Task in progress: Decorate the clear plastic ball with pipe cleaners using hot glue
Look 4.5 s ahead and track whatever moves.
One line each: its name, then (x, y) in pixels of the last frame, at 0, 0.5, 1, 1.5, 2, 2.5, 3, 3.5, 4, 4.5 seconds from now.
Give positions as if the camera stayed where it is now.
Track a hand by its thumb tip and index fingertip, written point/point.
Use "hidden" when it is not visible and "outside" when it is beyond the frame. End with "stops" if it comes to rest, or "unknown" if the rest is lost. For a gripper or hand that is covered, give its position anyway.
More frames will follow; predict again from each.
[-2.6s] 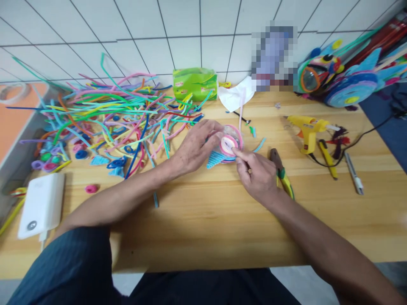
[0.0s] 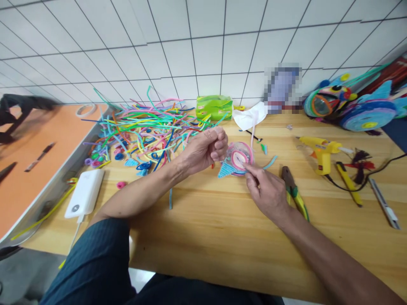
clear plastic ball decorated with pink and blue pipe cleaners: (238, 158) (238, 158) (240, 158) (240, 158) (239, 157) (239, 157) (239, 157) (232, 158) (224, 170) (224, 170)
small metal scissors: (245, 165) (246, 166) (244, 167) (243, 167) (244, 166) (245, 167) (245, 166) (251, 163) (283, 153) (283, 157)
left hand: (234, 122)/(218, 140) (211, 105)/(207, 122) (241, 156)/(244, 146) (239, 154)/(245, 151) (237, 154)/(243, 150) (238, 154)/(245, 151) (237, 152)/(244, 150) (228, 137)/(235, 133) (252, 162)/(248, 161) (249, 188)/(236, 185)
right hand: (248, 173)/(242, 166) (249, 174)/(241, 165) (248, 173)/(240, 165) (249, 174)/(238, 165) (249, 174)/(240, 166) (250, 174)/(239, 167) (249, 174)/(239, 166) (256, 172)/(247, 163) (283, 157)/(278, 150) (273, 159)/(271, 150)

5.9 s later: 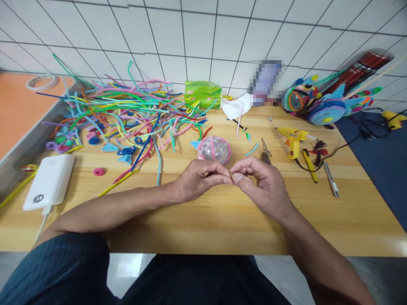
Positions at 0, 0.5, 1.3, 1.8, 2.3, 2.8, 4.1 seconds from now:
left hand: (237, 181)/(229, 183) (232, 183)/(228, 182) (229, 183)/(229, 182) (229, 184)/(231, 183) (229, 185)/(230, 183) (229, 185)/(231, 182) (233, 183)/(230, 185)
right hand: (234, 175)/(231, 175) (231, 177)/(228, 174) (230, 177)/(228, 173) (229, 179)/(229, 174) stops

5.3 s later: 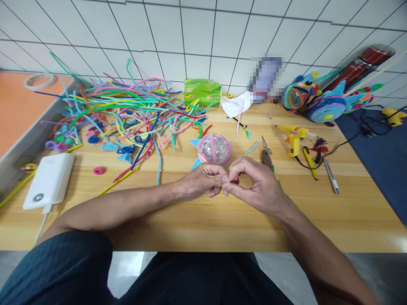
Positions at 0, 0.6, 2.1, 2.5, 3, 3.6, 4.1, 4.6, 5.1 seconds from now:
left hand: (232, 179)/(224, 187) (231, 177)/(222, 186) (235, 171)/(225, 184) (232, 170)/(224, 183) (231, 171)/(224, 184) stops
right hand: (223, 182)/(233, 185) (224, 179)/(232, 185) (234, 173)/(231, 177) (228, 175)/(227, 180) stops

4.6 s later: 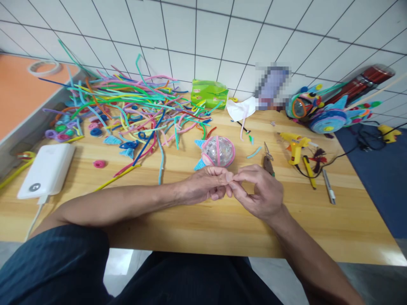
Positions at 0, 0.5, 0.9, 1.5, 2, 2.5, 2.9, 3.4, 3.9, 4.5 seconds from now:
right hand: (231, 178)/(233, 182) (232, 178)/(232, 183) (232, 178)/(231, 184) (232, 178)/(233, 185) (233, 180)/(235, 182) (237, 176)/(236, 184) (241, 175)/(239, 183) (236, 176)/(234, 183) stops

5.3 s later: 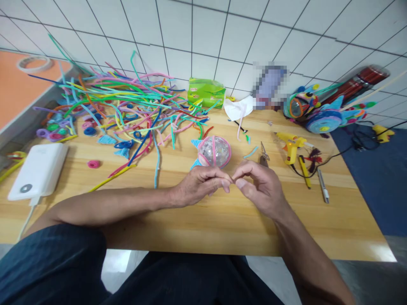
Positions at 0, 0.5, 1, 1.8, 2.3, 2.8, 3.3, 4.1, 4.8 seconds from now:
left hand: (233, 182)/(228, 191) (233, 184)/(225, 191) (228, 186)/(227, 193) (229, 183)/(227, 194) (227, 188)/(229, 187) (225, 188)/(228, 188) (226, 188)/(229, 188) (232, 181)/(228, 197) (230, 188)/(228, 200)
right hand: (236, 178)/(234, 184) (225, 188)/(232, 193) (221, 189)/(228, 191) (222, 189)/(230, 189) (221, 188)/(230, 187) (223, 185)/(230, 190) (223, 185)/(232, 191) (233, 180)/(224, 181) (228, 186)/(228, 188)

